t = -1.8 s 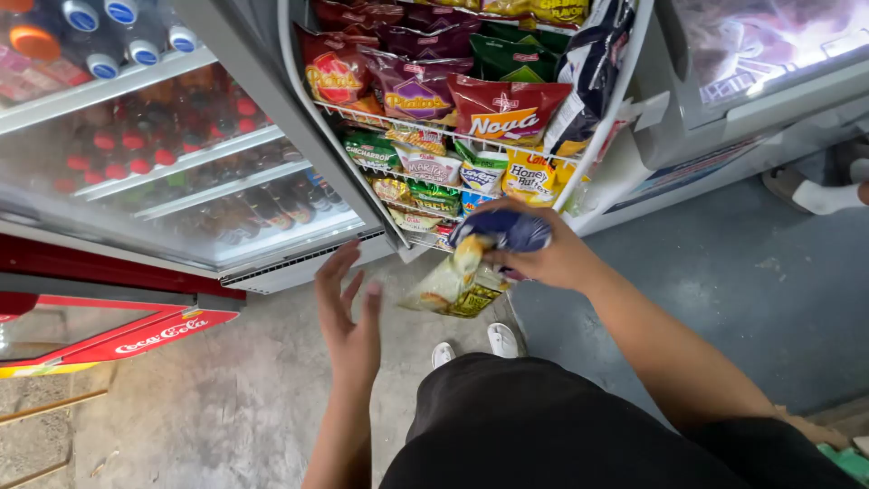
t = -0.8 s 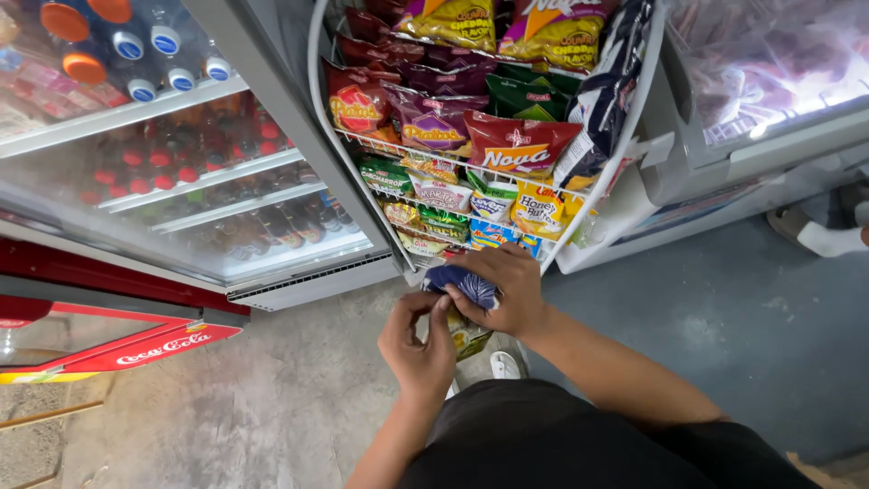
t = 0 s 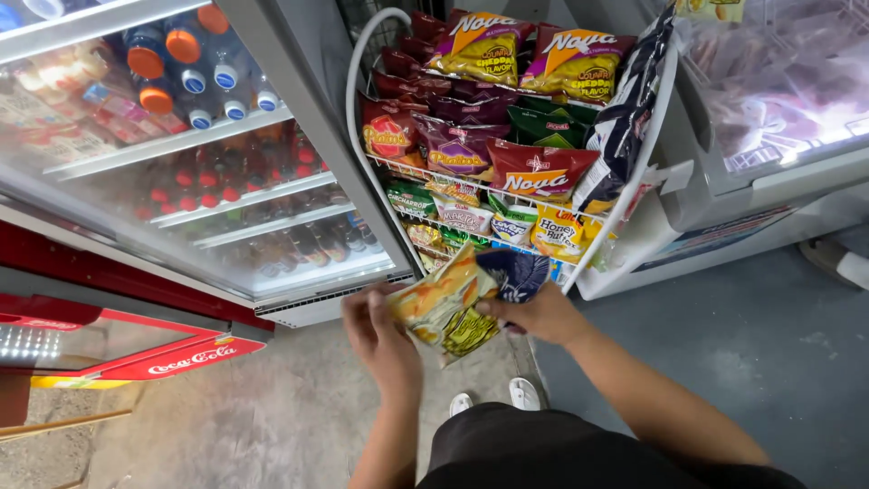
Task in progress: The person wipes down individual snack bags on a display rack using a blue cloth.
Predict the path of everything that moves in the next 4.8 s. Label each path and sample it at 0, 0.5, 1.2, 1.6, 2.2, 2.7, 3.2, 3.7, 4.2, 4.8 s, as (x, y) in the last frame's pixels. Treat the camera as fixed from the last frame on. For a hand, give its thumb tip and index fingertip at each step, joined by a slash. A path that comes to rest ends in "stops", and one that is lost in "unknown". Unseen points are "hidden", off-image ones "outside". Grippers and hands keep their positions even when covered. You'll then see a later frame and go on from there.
blue patterned cloth: (516, 274) (533, 229) (525, 211) (507, 242) (449, 273) (469, 259) (483, 273) (458, 255) (419, 264) (424, 262)
pale yellow Bread Pan snack bag: (445, 307) (467, 317) (464, 305) (482, 311) (403, 297) (394, 285) (455, 334) (457, 328) (425, 322) (417, 315)
left hand: (370, 298)/(372, 296) (470, 317)/(451, 308) (469, 308)/(451, 303) (506, 325)/(486, 296) (437, 299)/(430, 281) (393, 297)/(390, 280) (429, 315)/(465, 311) (450, 324)/(450, 301) (395, 317)/(428, 284) (394, 306)/(413, 274)
right hand: (481, 310)/(481, 282) (520, 247)/(516, 226) (538, 190)/(524, 197) (495, 236)/(494, 246) (449, 317)/(426, 292) (474, 293)/(465, 263) (499, 299)/(455, 272) (457, 287)/(420, 258) (415, 306)/(388, 262) (422, 282)/(404, 241)

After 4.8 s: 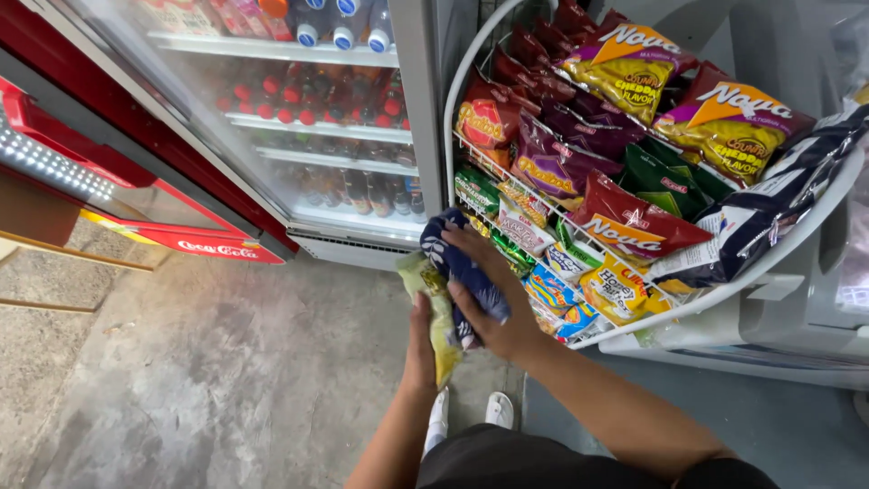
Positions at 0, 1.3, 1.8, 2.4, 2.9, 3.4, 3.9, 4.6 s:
blue patterned cloth: (462, 269) (446, 323) (474, 358) (493, 326) (490, 315) (491, 307) (490, 299) (491, 314)
pale yellow Bread Pan snack bag: (433, 312) (422, 336) (452, 317) (497, 277) (491, 275) (487, 273) (497, 272) (506, 280)
left hand: (414, 296)/(446, 268) (407, 324)/(435, 313) (450, 312)/(434, 305) (502, 288)/(483, 261) (502, 280)/(488, 262) (484, 284)/(478, 270) (476, 300)/(473, 290) (482, 309)/(482, 305)
right hand: (452, 288)/(449, 240) (442, 327)/(444, 300) (475, 362)/(468, 341) (487, 303)/(499, 289) (489, 287)/(498, 283) (489, 278)/(503, 277) (491, 282)/(494, 277) (492, 304)/(494, 306)

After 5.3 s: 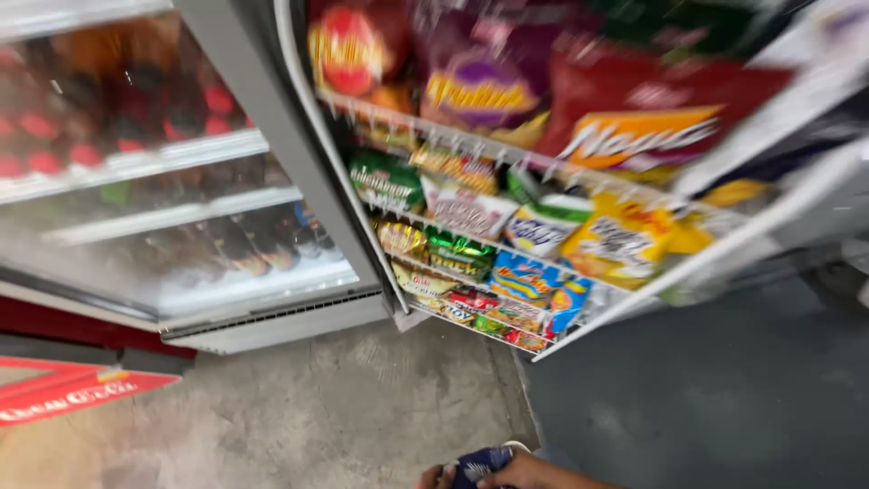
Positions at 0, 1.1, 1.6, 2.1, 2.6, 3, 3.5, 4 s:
blue patterned cloth: (481, 466) outside outside outside hidden hidden hidden hidden
right hand: (481, 482)/(472, 468) outside outside outside unknown

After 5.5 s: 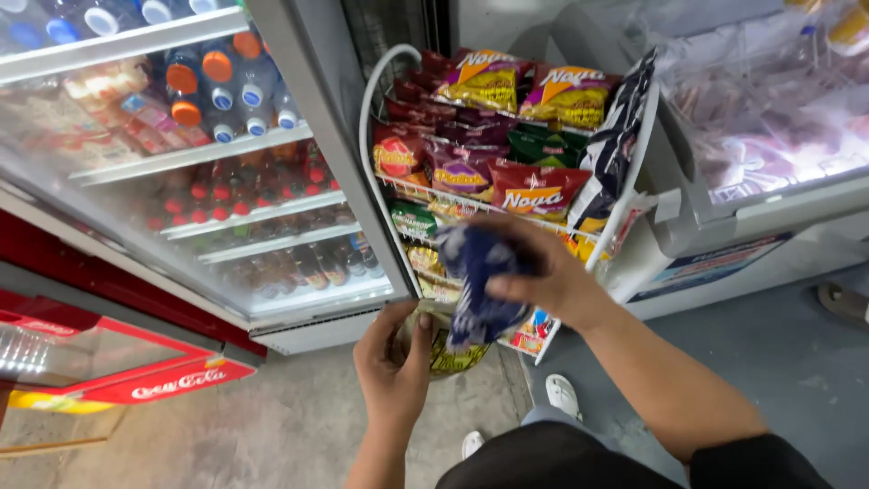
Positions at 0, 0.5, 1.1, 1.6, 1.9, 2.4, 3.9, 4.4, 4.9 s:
blue patterned cloth: (482, 283) (439, 323) (437, 311) (456, 315) (486, 284) (441, 310) (469, 248) (502, 206) (471, 264)
pale yellow Bread Pan snack bag: (448, 346) (450, 368) (442, 369) (423, 353) (406, 322) (378, 331) (394, 321) (372, 312) (385, 293)
left hand: (426, 322)/(422, 314) (413, 335)/(413, 327) (407, 330)/(408, 323) (399, 320)/(400, 319) (362, 323)/(362, 318) (307, 327)/(310, 321) (353, 316)/(351, 320) (314, 319)/(326, 321) (333, 303)/(328, 292)
right hand: (486, 301)/(458, 243) (436, 361)/(398, 286) (434, 342)/(414, 279) (459, 338)/(442, 274) (478, 323)/(468, 257) (436, 355)/(425, 247) (450, 266)/(456, 226) (491, 210)/(490, 202) (451, 296)/(450, 226)

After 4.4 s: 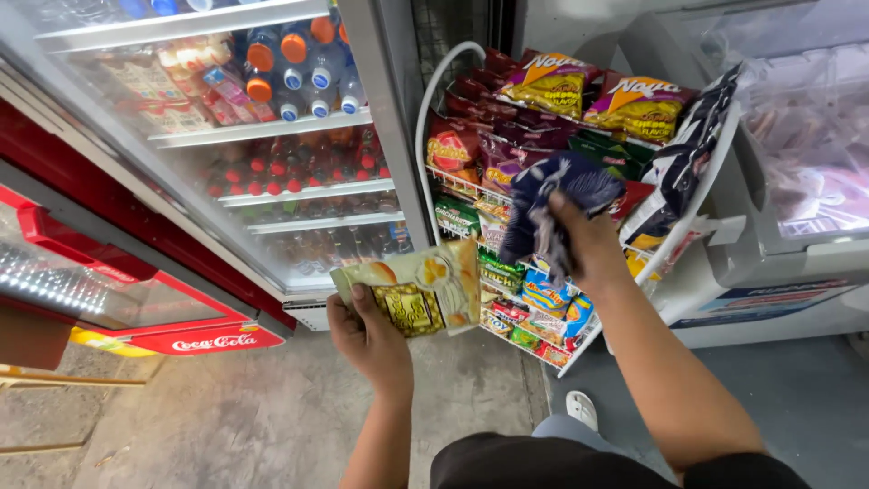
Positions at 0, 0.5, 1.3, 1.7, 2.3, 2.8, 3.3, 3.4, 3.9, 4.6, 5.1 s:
blue patterned cloth: (557, 204) (519, 259) (476, 281) (484, 289) (530, 284) (485, 294) (507, 308) (507, 303) (526, 303) (459, 310) (546, 229)
pale yellow Bread Pan snack bag: (411, 292) (425, 275) (437, 313) (445, 339) (436, 301) (418, 283) (443, 303) (444, 305) (458, 294) stops
left hand: (355, 290)/(365, 294) (374, 277)/(370, 266) (425, 298)/(433, 280) (422, 288)/(421, 289) (374, 285)/(374, 285) (363, 298)/(363, 285) (457, 302)/(438, 284) (452, 302)/(435, 290) (437, 289)/(431, 290) (449, 293)/(434, 297) (387, 287)/(380, 281)
right hand: (545, 207)/(543, 198) (494, 288)/(502, 217) (467, 299)/(459, 232) (467, 313)/(455, 252) (520, 318)/(507, 257) (468, 319)/(469, 232) (500, 325)/(464, 275) (499, 324)/(467, 274) (511, 322)/(495, 271) (461, 316)/(459, 246) (545, 248)/(545, 234)

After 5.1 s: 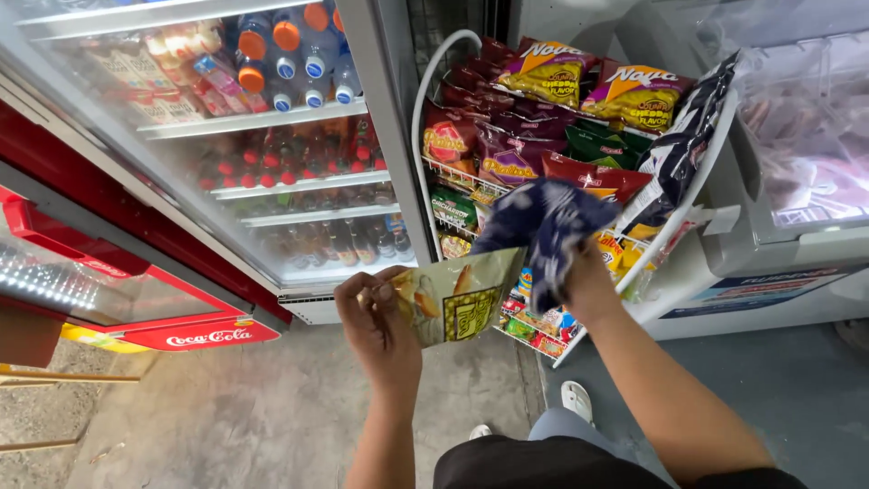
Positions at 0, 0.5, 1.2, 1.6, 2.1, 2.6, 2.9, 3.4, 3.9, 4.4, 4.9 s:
blue patterned cloth: (546, 228) (558, 218) (491, 289) (489, 286) (573, 258) (542, 254) (574, 227) (502, 280) (491, 290) (547, 307) (596, 287)
pale yellow Bread Pan snack bag: (456, 297) (499, 301) (457, 260) (463, 253) (507, 291) (493, 275) (500, 284) (461, 285) (440, 278) (437, 291) (533, 292)
left hand: (385, 288)/(378, 282) (510, 320)/(497, 287) (451, 282)/(465, 266) (458, 284)/(460, 265) (477, 293)/(513, 295) (521, 303)/(483, 242) (501, 294)/(496, 281) (469, 291)/(478, 281) (451, 296)/(459, 279) (399, 284)/(420, 270) (504, 271)/(474, 255)
right hand: (544, 247)/(544, 233) (557, 226)/(554, 212) (483, 310)/(480, 266) (484, 313)/(479, 270) (567, 233)/(542, 219) (528, 256)/(530, 239) (579, 220)/(571, 208) (484, 292)/(486, 234) (475, 320)/(468, 255) (569, 297)/(552, 276) (561, 309)/(559, 285)

